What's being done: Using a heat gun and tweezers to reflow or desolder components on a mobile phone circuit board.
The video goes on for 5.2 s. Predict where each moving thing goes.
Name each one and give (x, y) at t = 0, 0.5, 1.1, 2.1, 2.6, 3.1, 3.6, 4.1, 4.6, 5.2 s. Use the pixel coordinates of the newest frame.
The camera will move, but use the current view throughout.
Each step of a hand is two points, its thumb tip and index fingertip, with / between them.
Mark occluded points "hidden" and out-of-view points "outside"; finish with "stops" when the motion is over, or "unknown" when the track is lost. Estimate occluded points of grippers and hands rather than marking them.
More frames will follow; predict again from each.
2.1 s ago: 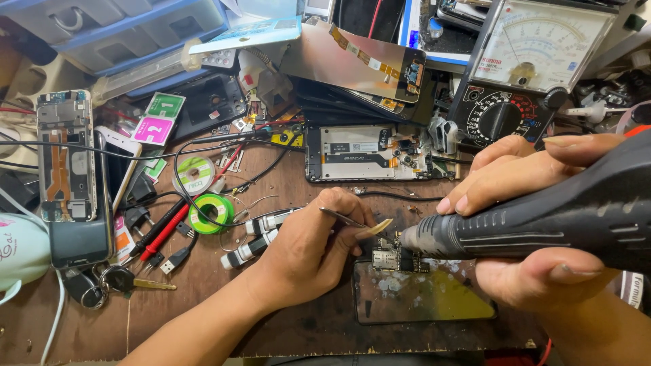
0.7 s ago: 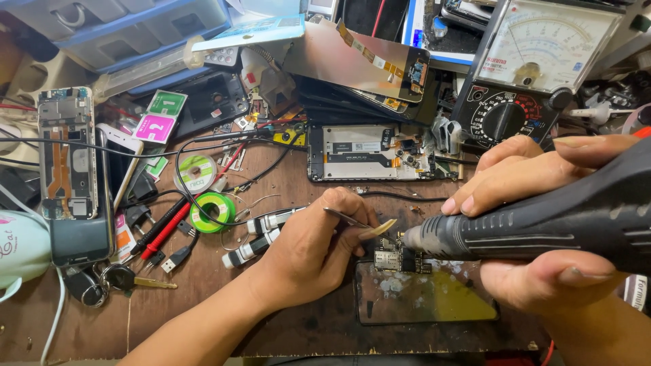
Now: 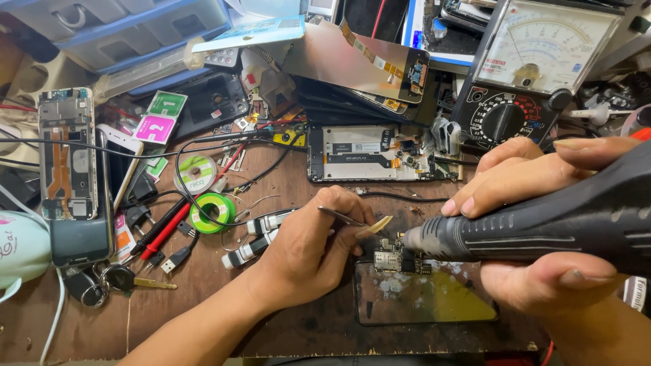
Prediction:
black hot air gun: (546, 221) (544, 221) (547, 222) (549, 222) (548, 222) (574, 221) (579, 223) (568, 225) (567, 230) (561, 220)
metal tweezers: (351, 221) (352, 223) (353, 224) (354, 223) (353, 223) (352, 226) (349, 226) (338, 230) (347, 246) (347, 230)
left hand: (353, 224)/(354, 221) (353, 225)/(356, 223) (356, 227)/(359, 225) (357, 226)/(361, 222) (356, 227)/(357, 222) (358, 230)/(355, 223) (362, 232)/(354, 219) (359, 234)/(347, 222) (370, 246)/(351, 237) (359, 235)/(352, 224)
right hand: (586, 281)/(565, 163) (588, 284)/(560, 161) (590, 285)/(511, 184) (587, 284)/(521, 175) (592, 282)/(566, 161) (600, 284)/(557, 160) (593, 286)/(522, 171) (616, 290)/(540, 176) (650, 300)/(583, 164) (619, 275)/(578, 157)

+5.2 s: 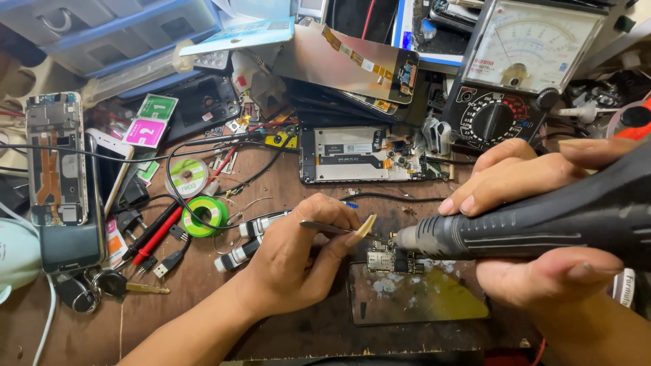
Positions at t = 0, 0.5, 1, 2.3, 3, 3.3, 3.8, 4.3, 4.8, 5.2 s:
black hot air gun: (544, 219) (542, 223) (533, 227) stops
right hand: (598, 272)/(561, 156) (597, 283)/(561, 159) (598, 288)/(556, 152) (583, 288)/(542, 158) (579, 282)/(555, 158) (575, 279)/(550, 160) (583, 278)/(554, 157) (588, 284)/(560, 158) stops

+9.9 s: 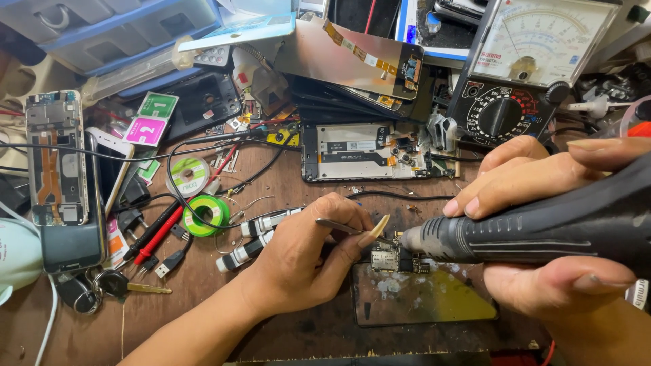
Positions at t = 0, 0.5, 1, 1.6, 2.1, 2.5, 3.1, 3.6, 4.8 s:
black hot air gun: (546, 226) (547, 226) (546, 225) (547, 225) (547, 226) (546, 226) (547, 226) (547, 227) (524, 234)
metal tweezers: (351, 230) (349, 230) (351, 230) (351, 229) (344, 226) (349, 228) (350, 228) (344, 226) (332, 224)
left hand: (364, 238)/(361, 223) (366, 238)/(359, 223) (366, 238)/(362, 223) (367, 238)/(361, 223) (360, 232)/(353, 224) (364, 235)/(357, 227) (365, 235)/(358, 225) (361, 233)/(351, 224) (348, 228)/(335, 218)
right hand: (611, 291)/(564, 154) (609, 293)/(566, 154) (606, 290)/(561, 152) (609, 290)/(573, 151) (614, 291)/(576, 149) (606, 290)/(568, 155) (614, 291)/(563, 153) (614, 291)/(575, 148) (616, 284)/(512, 204)

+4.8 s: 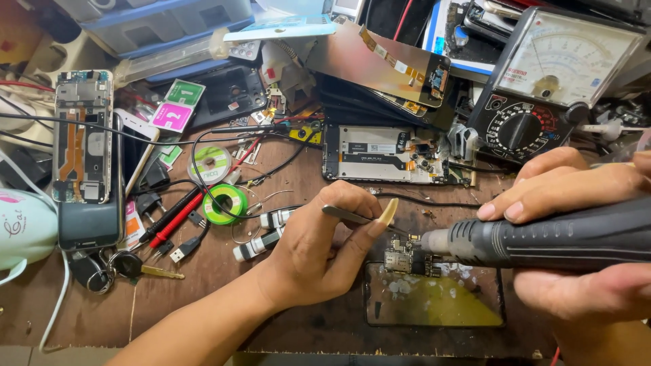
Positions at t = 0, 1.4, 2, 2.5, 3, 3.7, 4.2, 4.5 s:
black hot air gun: (554, 239) (599, 226) stops
metal tweezers: (361, 220) (374, 225) stops
left hand: (376, 224)/(364, 213) (387, 231)/(378, 221) stops
right hand: outside/(538, 212) (641, 285)/(553, 183) (647, 282)/(599, 172) (646, 282)/(604, 173) stops

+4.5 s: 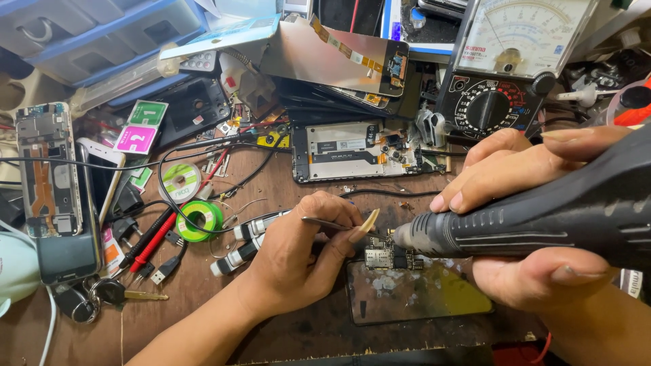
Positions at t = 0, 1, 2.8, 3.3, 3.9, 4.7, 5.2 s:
black hot air gun: (539, 210) (537, 211) hidden hidden (573, 241) (522, 246) (539, 239)
metal tweezers: (339, 227) (340, 226) (303, 236) (304, 244) (318, 246) (300, 237) (282, 223)
left hand: (353, 231)/(345, 225) (354, 232)/(345, 226) (327, 231)/(314, 229) (329, 246)/(312, 239) (331, 250)/(313, 241) (323, 236)/(299, 227) (316, 225)/(288, 217)

